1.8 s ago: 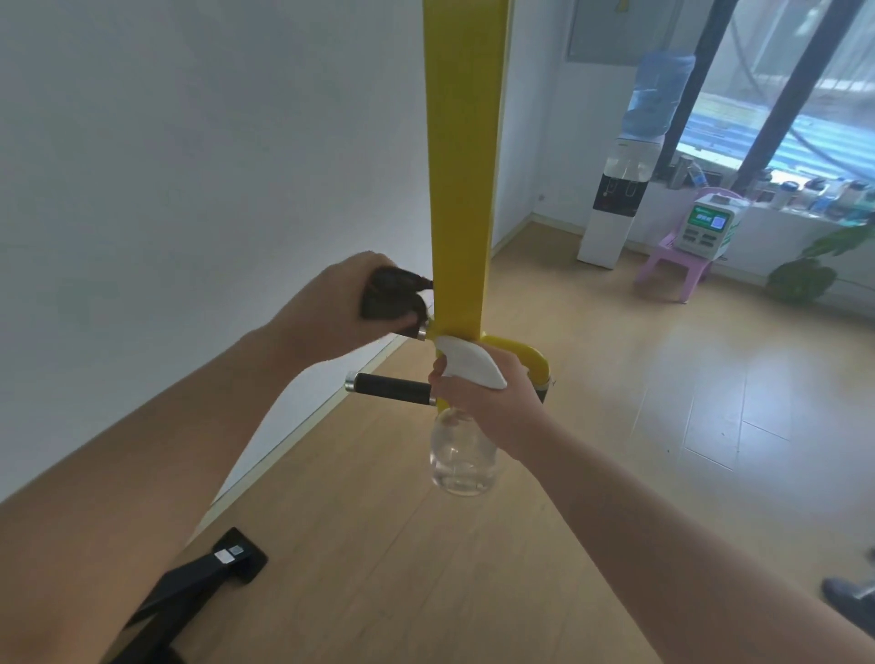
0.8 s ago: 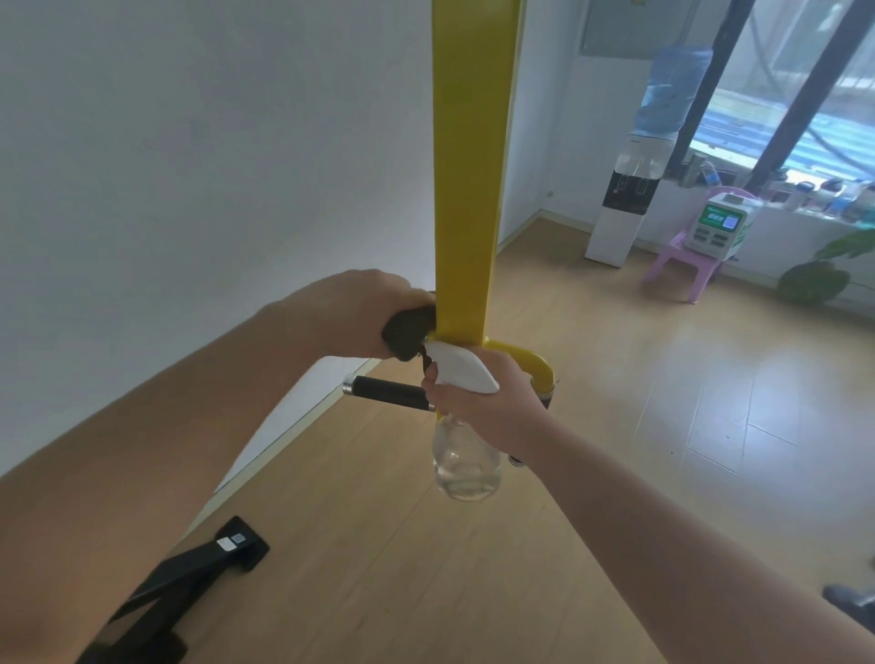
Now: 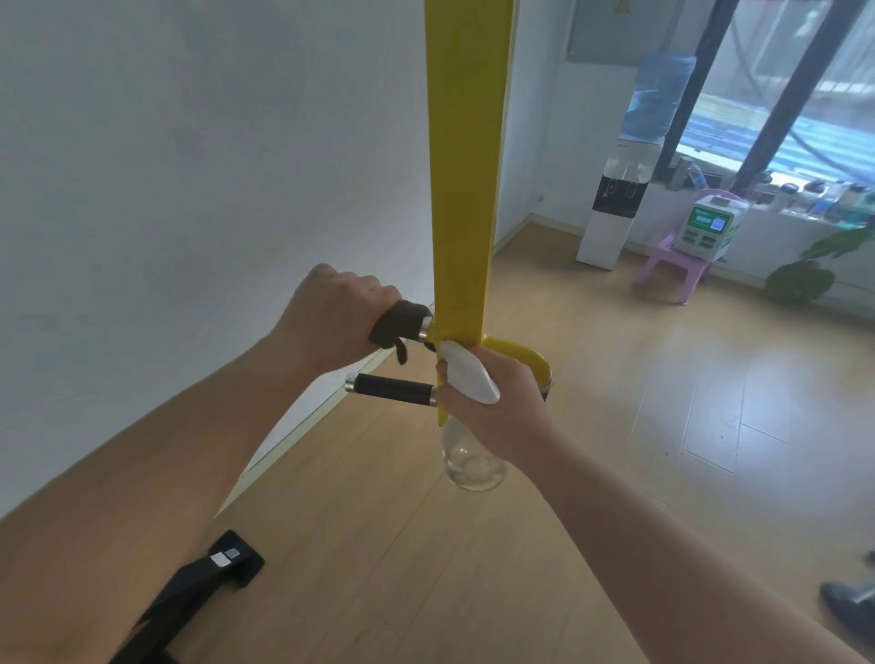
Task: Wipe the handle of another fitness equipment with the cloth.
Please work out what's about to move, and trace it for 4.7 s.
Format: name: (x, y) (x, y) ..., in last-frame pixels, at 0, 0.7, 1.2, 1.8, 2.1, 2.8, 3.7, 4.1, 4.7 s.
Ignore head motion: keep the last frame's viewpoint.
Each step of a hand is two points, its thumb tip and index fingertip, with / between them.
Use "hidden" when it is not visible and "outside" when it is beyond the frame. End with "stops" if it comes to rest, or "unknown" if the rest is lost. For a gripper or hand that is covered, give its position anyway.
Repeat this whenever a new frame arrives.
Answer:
dark grey cloth: (396, 324) (444, 318) (412, 314) (374, 308) (424, 316) (437, 311) (418, 308) (382, 294) (385, 292)
clear spray bottle with white nozzle: (473, 427) (493, 407) (466, 381) (481, 390) (491, 390) (495, 379) stops
left hand: (389, 326)/(379, 306) (431, 313)/(426, 306) (409, 312)/(401, 297) (361, 303)/(349, 294) (421, 311)/(410, 307) (446, 304)/(430, 301) (423, 312)/(414, 290) (374, 290)/(352, 287) (377, 296)/(356, 284)
right hand: (429, 381)/(444, 362) (452, 367)/(467, 355) (430, 355)/(447, 328) (432, 370)/(423, 323) (446, 362)/(430, 322) (455, 357)/(434, 325) (455, 361)/(439, 326) stops

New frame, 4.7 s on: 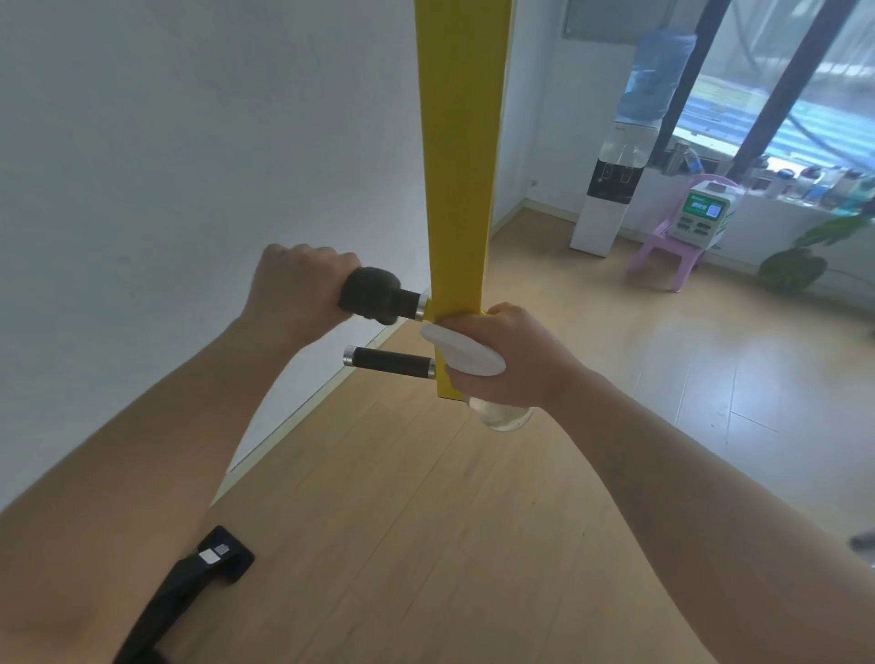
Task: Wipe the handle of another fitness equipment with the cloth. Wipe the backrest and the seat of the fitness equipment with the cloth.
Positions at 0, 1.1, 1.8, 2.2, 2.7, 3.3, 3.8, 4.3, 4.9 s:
dark grey cloth: (369, 293) (361, 297) (303, 612) outside hidden hidden hidden hidden hidden
clear spray bottle with white nozzle: (488, 386) (485, 406) (479, 530) outside hidden hidden hidden hidden hidden
left hand: (360, 297)/(337, 285) (372, 294)/(377, 304) (319, 575)/(310, 576) outside unknown
right hand: (443, 364)/(433, 331) (437, 380)/(436, 356) (434, 499)/(459, 493) outside unknown

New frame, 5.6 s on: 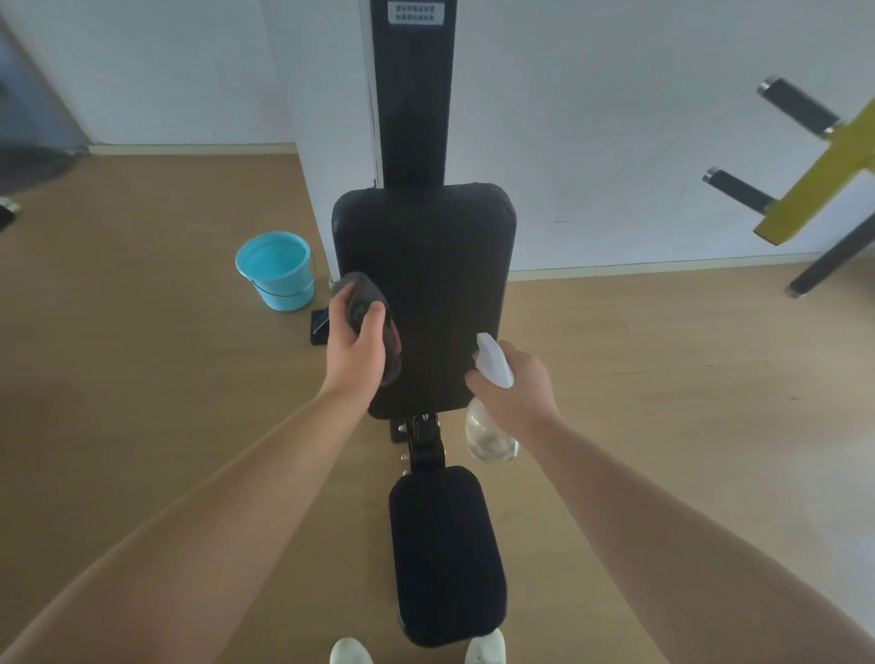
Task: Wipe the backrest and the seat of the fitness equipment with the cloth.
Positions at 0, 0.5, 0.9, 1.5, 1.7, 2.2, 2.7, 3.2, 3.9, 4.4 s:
dark grey cloth: (372, 318) (481, 201) (450, 195) (366, 223) (364, 227) (435, 200) (535, 225) (514, 289) (481, 330) (475, 372)
clear spray bottle with white nozzle: (491, 407) (505, 338) (522, 312) (496, 301) (459, 297) (478, 268) (569, 286) (563, 309) (556, 336) (555, 388)
left hand: (375, 297)/(353, 278) (503, 273)/(494, 211) (482, 204)/(443, 184) (382, 215)/(340, 193) (375, 212)/(337, 194) (447, 199)/(422, 193) (540, 214)/(506, 227) (492, 310)/(480, 300) (484, 348)/(490, 332) (481, 385)/(480, 374)
right hand: (472, 369)/(478, 362) (492, 295)/(498, 297) (514, 273)/(517, 265) (483, 260)/(490, 248) (440, 254)/(449, 243) (474, 221)/(483, 212) (562, 248)/(568, 242) (551, 281)/(554, 279) (547, 311)/(550, 312) (541, 365)/(544, 367)

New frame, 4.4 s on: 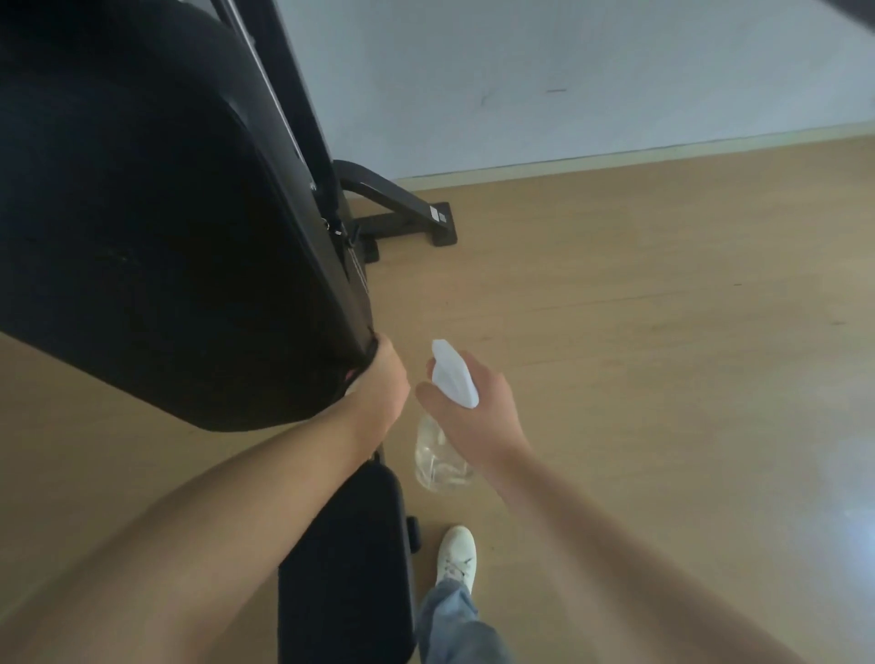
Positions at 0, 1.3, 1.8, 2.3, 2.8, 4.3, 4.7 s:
dark grey cloth: (361, 367) (280, 411) outside outside outside (86, 259) (269, 325)
clear spray bottle with white nozzle: (446, 427) (373, 430) (143, 516) outside (164, 403) (272, 382) (316, 386)
left hand: (366, 390)/(371, 367) (250, 371)/(269, 338) outside outside outside (139, 303)/(74, 208) (308, 369)/(326, 332)
right hand: (424, 389)/(436, 386) (360, 370)/(368, 363) (145, 405)/(137, 423) outside (129, 336)/(142, 310) (195, 349)/(210, 338) (264, 351)/(278, 338)

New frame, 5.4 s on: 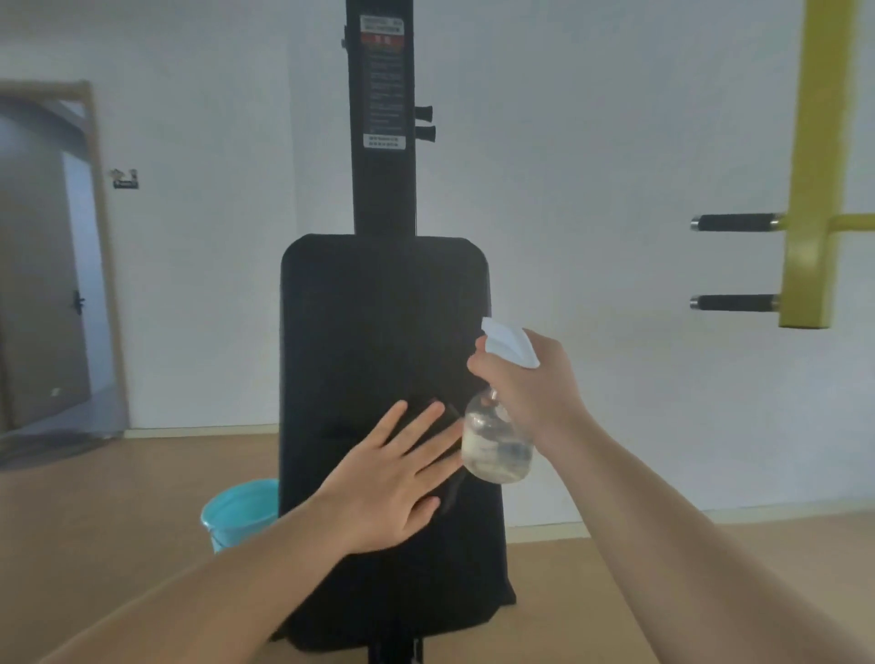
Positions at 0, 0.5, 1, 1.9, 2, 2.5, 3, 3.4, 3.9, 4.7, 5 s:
dark grey cloth: (437, 445) (462, 302) (440, 375) (463, 444) (453, 399) (483, 467) (498, 380) (468, 425) (407, 554) (332, 489) (321, 491)
clear spray bottle with white nozzle: (499, 413) (509, 417) (504, 454) (524, 499) (525, 506) (531, 518) (562, 535) (541, 539) (471, 540) (409, 487) (372, 480)
left hand: (445, 487)/(468, 433) (478, 330)/(483, 286) (452, 414)/(463, 354) (478, 501)/(506, 446) (462, 441)/(481, 380) (493, 538)/(505, 500) (512, 438)/(490, 424) (479, 474)/(493, 412) (433, 628)/(446, 564) (360, 527)/(351, 463) (350, 533)/(341, 475)
right hand: (475, 352)/(481, 353) (490, 360)/(495, 365) (483, 398)/(490, 401) (498, 435)/(502, 438) (497, 443)/(505, 450) (509, 452)/(512, 454) (538, 472)/(541, 469) (513, 472)/(517, 470) (452, 470)/(462, 461) (374, 425)/(380, 411) (344, 421)/(353, 425)

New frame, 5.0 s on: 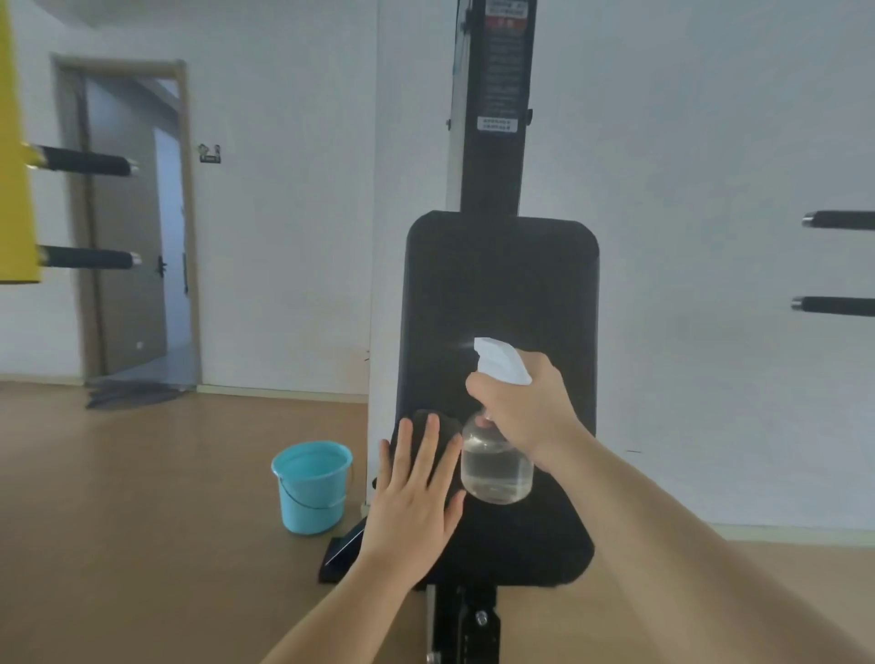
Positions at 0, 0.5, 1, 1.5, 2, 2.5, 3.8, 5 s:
dark grey cloth: (429, 445) (446, 274) (441, 416) (461, 286) (449, 384) (453, 488) (444, 513) (419, 500)
clear spray bottle with white nozzle: (498, 435) (542, 459) (520, 451) (525, 428) (532, 463) (538, 526) (531, 615) (532, 640)
left hand: (456, 484)/(446, 433) (473, 300)/(463, 248) (473, 453)/(471, 395) (491, 313)/(478, 265) (484, 418)/(477, 361) (488, 525)/(481, 468) (476, 540)/(452, 482) (442, 515)/(404, 471)
right hand: (474, 381)/(479, 386) (512, 395)/(519, 392) (491, 388)/(497, 387) (506, 363)/(512, 358) (509, 401)/(518, 398) (521, 470)/(526, 465) (511, 545)/(519, 543) (512, 573)/(516, 569)

